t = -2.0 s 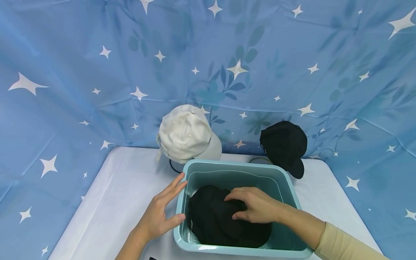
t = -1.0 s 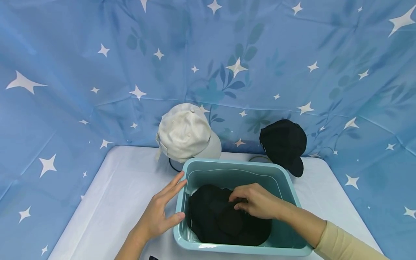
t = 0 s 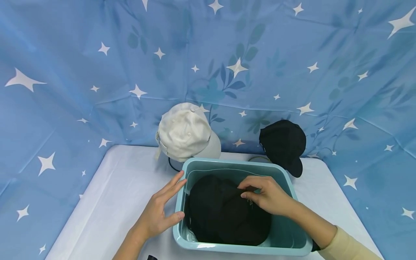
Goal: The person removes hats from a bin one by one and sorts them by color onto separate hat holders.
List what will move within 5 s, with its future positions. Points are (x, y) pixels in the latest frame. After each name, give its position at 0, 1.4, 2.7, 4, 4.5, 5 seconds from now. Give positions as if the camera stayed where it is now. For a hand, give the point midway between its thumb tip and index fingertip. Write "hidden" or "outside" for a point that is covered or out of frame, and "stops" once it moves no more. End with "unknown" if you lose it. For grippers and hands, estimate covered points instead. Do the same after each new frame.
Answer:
black baseball cap with small gold logo: (228, 209) (236, 202) (257, 178) (296, 142) (301, 137) (303, 136)
right hand: (243, 194) (259, 185) (287, 165) (335, 128) (337, 121) (334, 120)

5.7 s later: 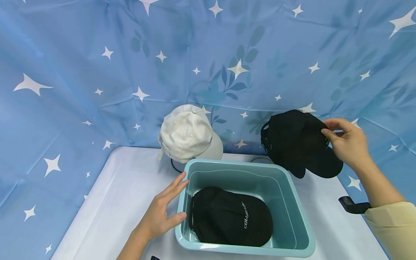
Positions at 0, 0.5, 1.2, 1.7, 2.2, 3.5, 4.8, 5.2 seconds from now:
black baseball cap with small gold logo: (302, 142) (298, 144) (292, 146) (289, 146) stops
right hand: (329, 127) (325, 130) (319, 134) (316, 136) (316, 138) (302, 142) (260, 178) (249, 186)

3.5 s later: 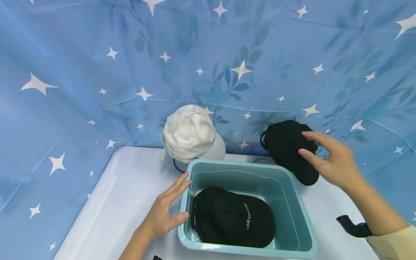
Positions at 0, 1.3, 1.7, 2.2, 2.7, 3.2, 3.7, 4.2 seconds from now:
right hand: (306, 143) (263, 179) (252, 187) (241, 196) (234, 204) (233, 212) stops

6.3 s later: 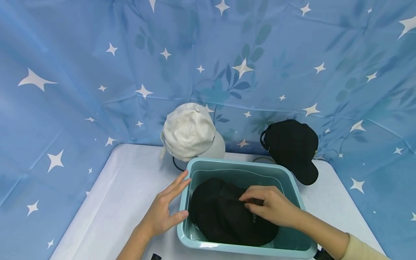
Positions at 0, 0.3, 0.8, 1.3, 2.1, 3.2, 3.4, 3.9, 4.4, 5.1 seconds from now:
black baseball cap with white lettering: (232, 212) (234, 211) (237, 208) (240, 205) (247, 195) (284, 165) (292, 161) (304, 149) (309, 143) (314, 139)
right hand: (246, 205) (250, 203) (256, 197) (262, 194) (275, 184) (321, 153) (328, 146) (339, 135) (340, 127) (346, 123)

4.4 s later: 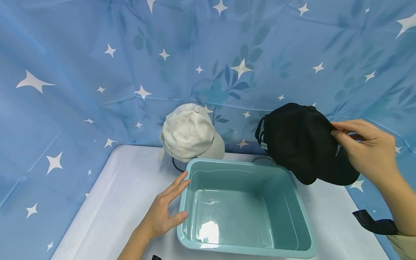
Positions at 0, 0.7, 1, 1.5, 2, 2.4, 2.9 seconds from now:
black baseball cap with white lettering: (308, 143) (313, 138) (308, 140) (303, 142) (301, 144) (296, 145) hidden
right hand: (339, 127) (345, 122) (337, 125) (330, 129) (328, 131) (323, 135) unknown

